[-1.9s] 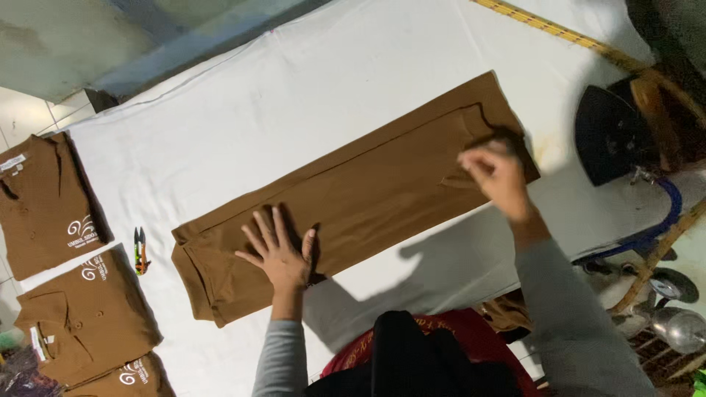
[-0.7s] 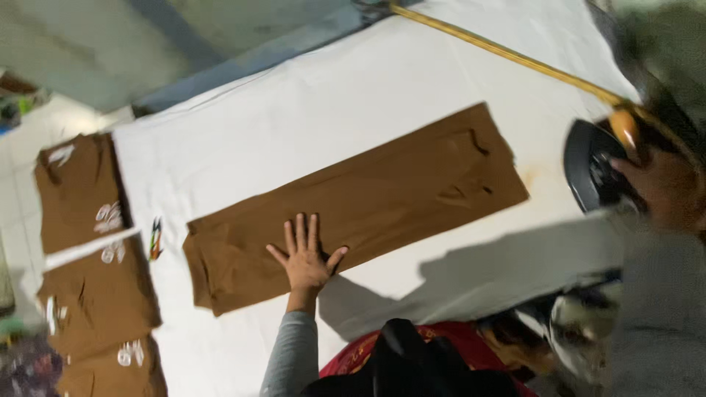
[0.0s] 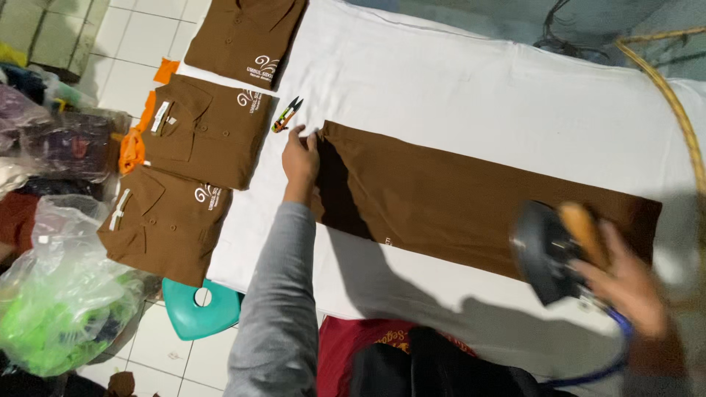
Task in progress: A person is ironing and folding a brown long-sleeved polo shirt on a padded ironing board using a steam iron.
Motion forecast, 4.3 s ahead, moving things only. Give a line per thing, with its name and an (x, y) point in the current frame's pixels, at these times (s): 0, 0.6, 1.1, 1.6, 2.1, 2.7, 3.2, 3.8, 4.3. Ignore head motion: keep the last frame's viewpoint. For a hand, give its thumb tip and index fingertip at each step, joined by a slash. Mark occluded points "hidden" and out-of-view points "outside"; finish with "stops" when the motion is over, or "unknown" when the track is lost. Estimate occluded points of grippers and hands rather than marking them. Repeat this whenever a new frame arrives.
black steam iron with wooden handle: (557, 251) (384, 157) (437, 235) (495, 198) (540, 242) (600, 275) outside outside outside
left hand: (317, 137)/(305, 131) (332, 127)/(323, 127) (324, 138)/(318, 133) (410, 243)/(399, 207) (406, 240)/(398, 208) (407, 240)/(399, 209) (466, 255)/(466, 216) (569, 302)/(583, 261) (551, 298)/(583, 267)
right hand: (577, 265)/(597, 238) (392, 159)/(397, 141) (453, 248)/(445, 233) (517, 203)/(515, 199) (567, 255)/(564, 241) (637, 303)/(637, 283) outside outside (623, 269)/(638, 277)

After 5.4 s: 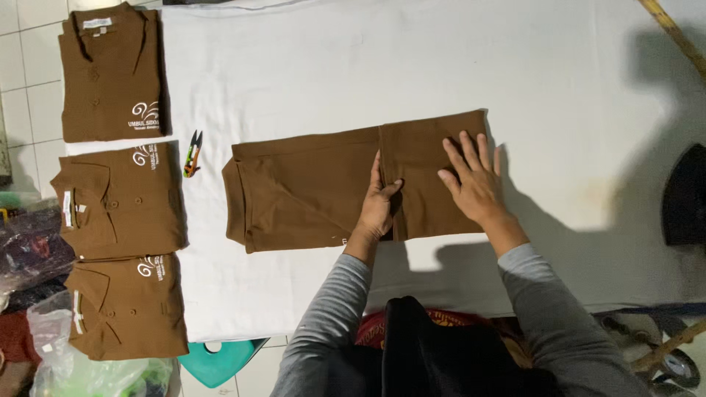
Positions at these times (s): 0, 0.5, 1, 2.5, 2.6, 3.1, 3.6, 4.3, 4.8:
brown long-sleeved polo shirt: (359, 184) (355, 185) (364, 185) (275, 196) (288, 198) (286, 191) (298, 193) (303, 194) (320, 199)
left hand: (404, 185)/(381, 154) (418, 193)/(401, 158) (433, 202)/(409, 165) (239, 242)/(256, 228) (241, 244)/(256, 230) (224, 242)/(238, 231) (244, 253)/(220, 249) (260, 239)/(254, 241) (215, 259)/(189, 214)
right hand: (444, 176)/(448, 146) (435, 157)/(447, 124) (479, 230)/(498, 215) (308, 129)/(305, 107) (305, 163)/(304, 130) (318, 255)/(312, 241) (304, 203)/(301, 173) (254, 166)/(249, 143) (383, 189)/(374, 156)

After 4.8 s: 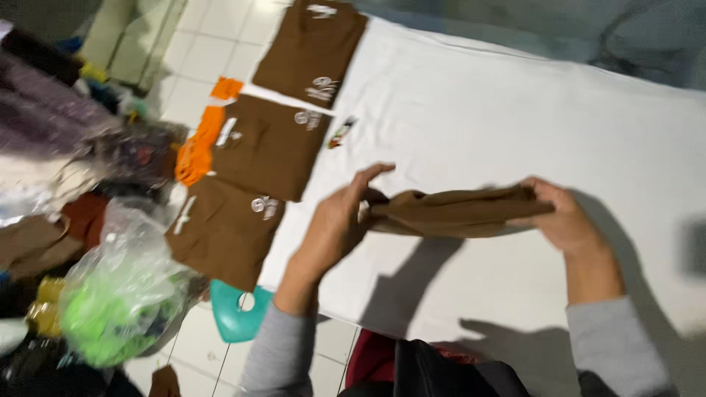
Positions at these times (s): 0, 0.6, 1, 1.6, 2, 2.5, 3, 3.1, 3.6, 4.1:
brown long-sleeved polo shirt: (458, 213) (598, 259) (551, 250) (554, 248) (548, 246) (549, 249) (543, 252) stops
black steam iron with wooden handle: outside outside outside outside outside outside outside outside (635, 278) (517, 196)
left hand: (377, 222)/(387, 176) (579, 194)/(580, 189) (484, 163)/(502, 158) (546, 246)/(548, 213) (483, 291)/(470, 282) (471, 282)/(462, 279) (467, 284)/(456, 269) (469, 283)/(457, 267) (470, 283)/(459, 272) (471, 284)/(460, 275)
right hand: (506, 229)/(509, 198) (547, 308)/(551, 298) (496, 285)/(498, 276) (576, 236)/(601, 217) (572, 335)/(585, 325) (576, 351)/(583, 328) outside outside (673, 298)/(685, 249) (543, 194)/(541, 193)

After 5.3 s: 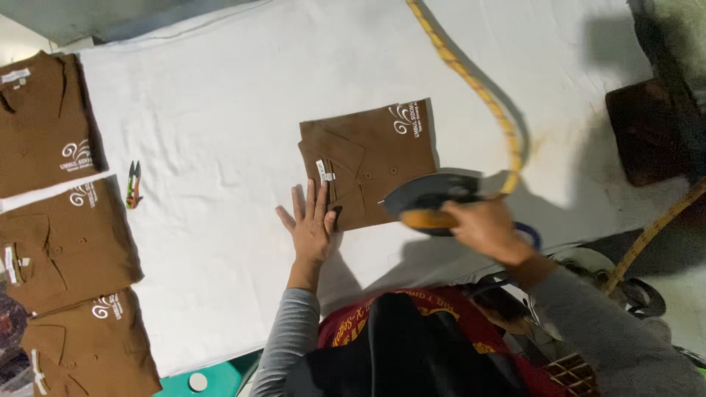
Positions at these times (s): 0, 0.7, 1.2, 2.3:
brown long-sleeved polo shirt: (370, 163) (370, 163) (379, 169) (206, 165)
black steam iron with wooden handle: (432, 204) (516, 151) hidden hidden
left hand: (333, 215)/(325, 189) (317, 243)/(295, 230) (338, 238)/(333, 239) (91, 242)/(72, 219)
right hand: (456, 236)/(448, 213) (519, 157)/(585, 115) (473, 140)/(488, 108) (229, 144)/(215, 104)

